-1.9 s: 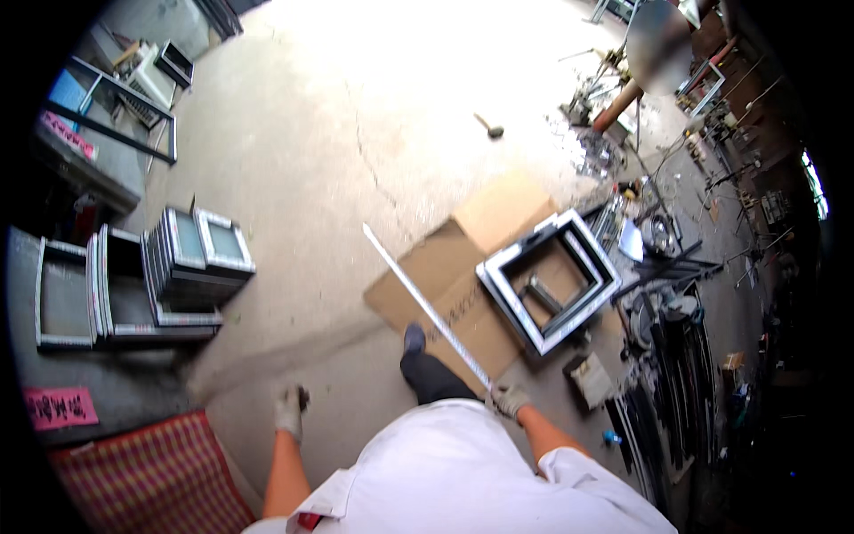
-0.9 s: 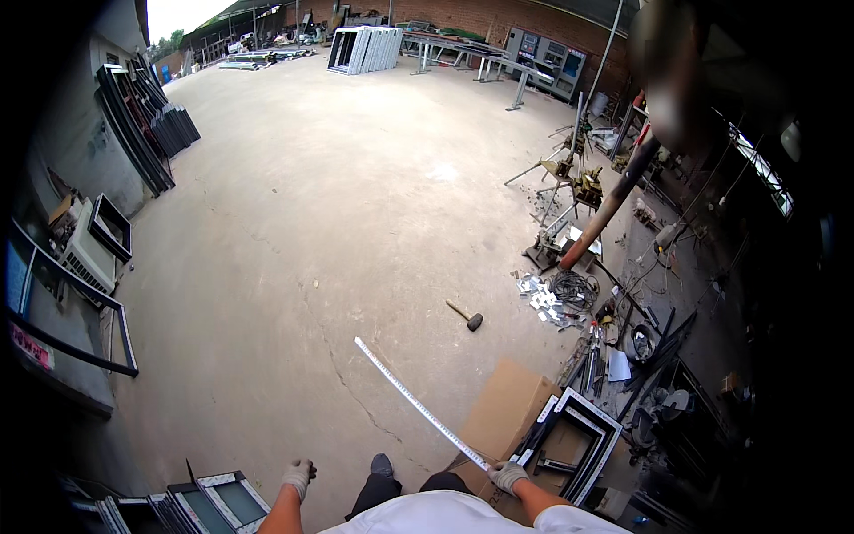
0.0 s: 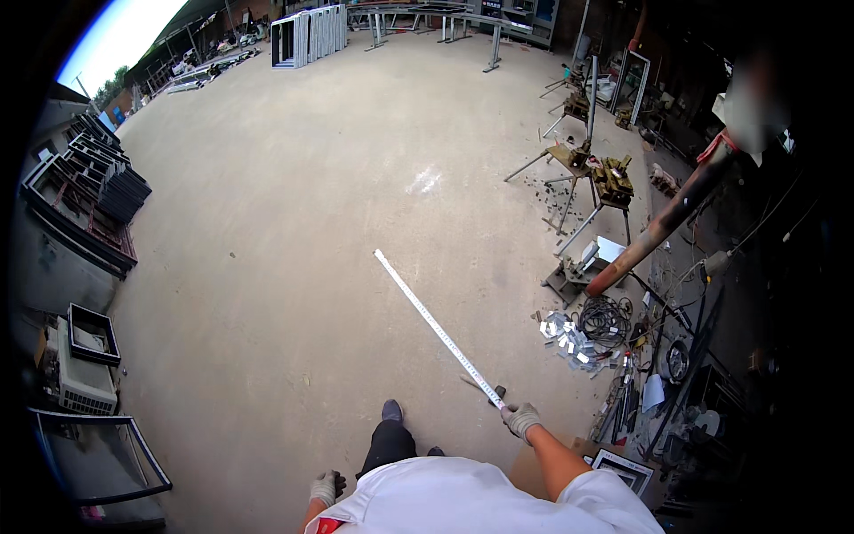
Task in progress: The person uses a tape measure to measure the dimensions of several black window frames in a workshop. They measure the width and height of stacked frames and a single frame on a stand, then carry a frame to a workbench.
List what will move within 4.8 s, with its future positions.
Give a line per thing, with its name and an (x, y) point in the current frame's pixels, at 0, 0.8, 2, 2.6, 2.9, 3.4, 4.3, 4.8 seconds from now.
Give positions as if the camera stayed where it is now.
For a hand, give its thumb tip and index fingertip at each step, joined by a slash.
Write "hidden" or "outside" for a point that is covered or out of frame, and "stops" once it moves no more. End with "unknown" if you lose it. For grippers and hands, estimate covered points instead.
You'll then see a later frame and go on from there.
tape measure with extended white blade: (442, 334) (472, 218) (475, 106) (452, 58) (455, 65) (452, 55) (441, 23) (440, 16)
left hand: (334, 470)/(339, 473) (369, 185)/(372, 191) (410, 84)/(411, 89) (410, 95)/(411, 99) (409, 66)/(409, 70) (413, 58)/(413, 61) (410, 36)/(410, 37) (417, 35)/(417, 37)
right hand: (502, 408)/(504, 414) (496, 270)/(496, 280) (487, 123)/(486, 127) (475, 71)/(476, 75) (473, 73)/(473, 75) (467, 61)/(467, 63) (458, 27)/(460, 29) (459, 19)/(460, 20)

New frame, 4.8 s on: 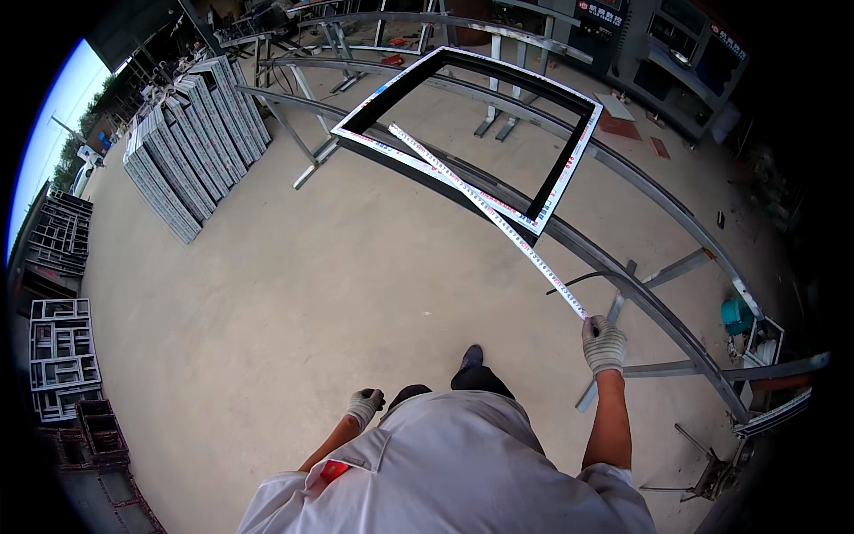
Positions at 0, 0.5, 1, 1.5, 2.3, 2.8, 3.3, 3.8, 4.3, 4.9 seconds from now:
tape measure with extended white blade: (496, 219) (462, 181) (454, 182) (444, 191) (464, 187) (468, 185) stops
left hand: (380, 388)/(383, 394) (410, 236)/(410, 233) (446, 166)/(451, 156) (436, 177)/(435, 178) (418, 166)/(419, 165) (418, 163)/(419, 162) stops
right hand: (588, 321)/(592, 326) (569, 243)/(575, 249) (560, 245)/(564, 249) (560, 247)/(563, 248) (551, 243)/(557, 248) (552, 236)/(559, 245) stops

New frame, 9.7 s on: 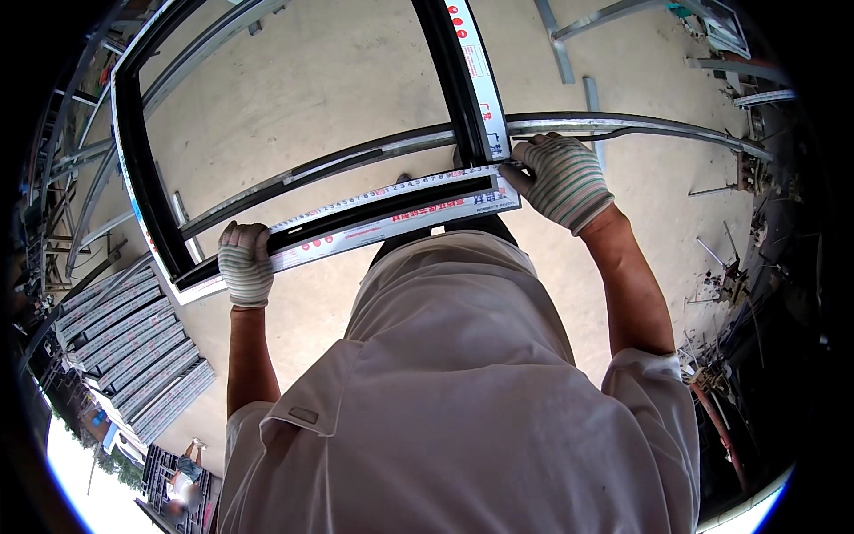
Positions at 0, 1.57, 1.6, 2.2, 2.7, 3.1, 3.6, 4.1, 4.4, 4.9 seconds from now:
tape measure with extended white blade: (352, 203) (316, 202) (333, 196) (296, 165) (307, 164) (297, 204) (335, 215) (417, 149) (444, 118) (483, 90)
left hand: (263, 230)/(264, 228) (289, 223)/(284, 225) (297, 218)/(291, 221) (276, 206)/(264, 201) (274, 213)/(262, 205) (258, 230)/(234, 215) (277, 214)/(243, 190) (420, 180)/(409, 136) (435, 179)/(431, 147) (465, 197)/(453, 179)
right hand: (508, 168)/(520, 160) (531, 164)/(551, 165) (538, 173)/(558, 173) (523, 128)/(540, 119) (534, 133)/(550, 132) (532, 165)/(550, 170) (538, 248)/(548, 252) (566, 266)/(567, 272) (573, 265)/(572, 272) (551, 272)/(547, 282)

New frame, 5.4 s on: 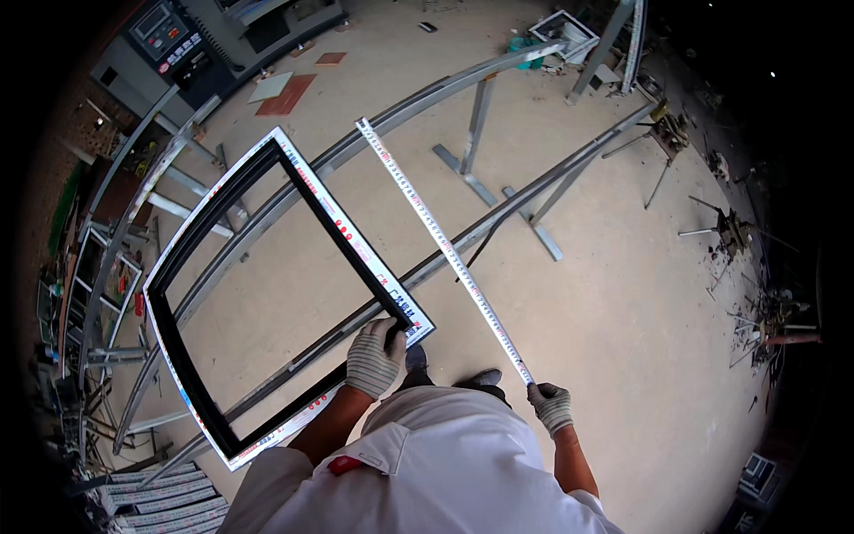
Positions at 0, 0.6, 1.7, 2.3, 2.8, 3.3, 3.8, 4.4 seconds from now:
tape measure with extended white blade: (451, 254) (603, 285) (687, 385) (732, 396) (728, 427) (742, 432) (756, 426) (755, 440)
left hand: (401, 335)/(392, 319) (524, 309)/(524, 300) (678, 286)/(673, 286) (687, 321)/(681, 319) (747, 363)/(743, 363) (745, 374)/(742, 373) (755, 384)/(752, 384) (767, 398)/(765, 398)
right hand: (531, 386)/(530, 396) (593, 409)/(584, 415) (645, 426)/(633, 427) (702, 435)/(695, 436) (710, 446)/(705, 447) (727, 457)/(723, 459) (745, 449)/(742, 451) (747, 458)/(745, 459)

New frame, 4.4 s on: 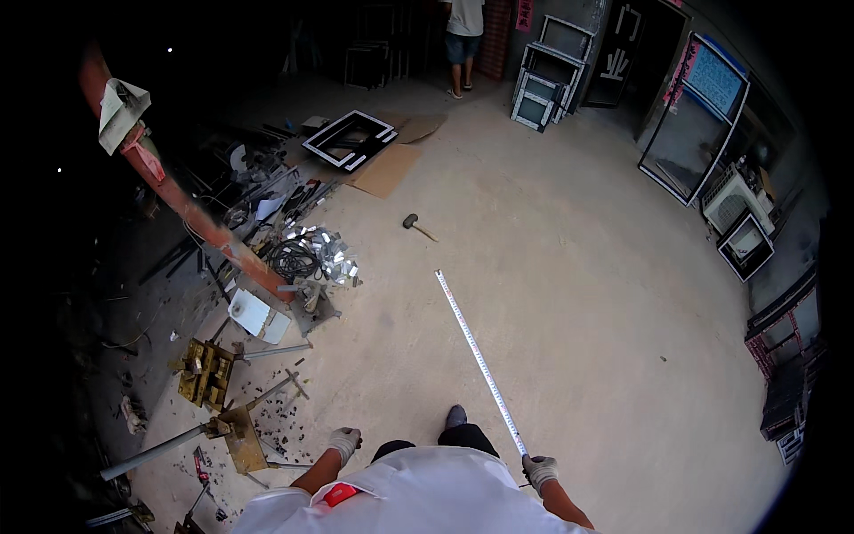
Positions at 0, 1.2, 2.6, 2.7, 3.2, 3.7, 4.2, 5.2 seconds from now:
tape measure with extended white blade: (484, 368) (485, 154) (428, 69) (419, 59) (393, 63) (375, 63) (336, 62) (308, 68)
left hand: (358, 430)/(359, 435) (401, 197)/(403, 202) (405, 99)/(408, 101) (405, 91)/(407, 93) (386, 86)/(389, 87) (345, 74)/(346, 77) (338, 87)/(341, 88) (286, 76)/(287, 77)
right hand: (524, 456)/(524, 465) (526, 188)/(529, 195) (464, 70)/(468, 71) (456, 60)/(461, 60) (429, 60)/(434, 62) (403, 60)/(408, 62) (364, 55)/(368, 57) (329, 60)/(332, 62)

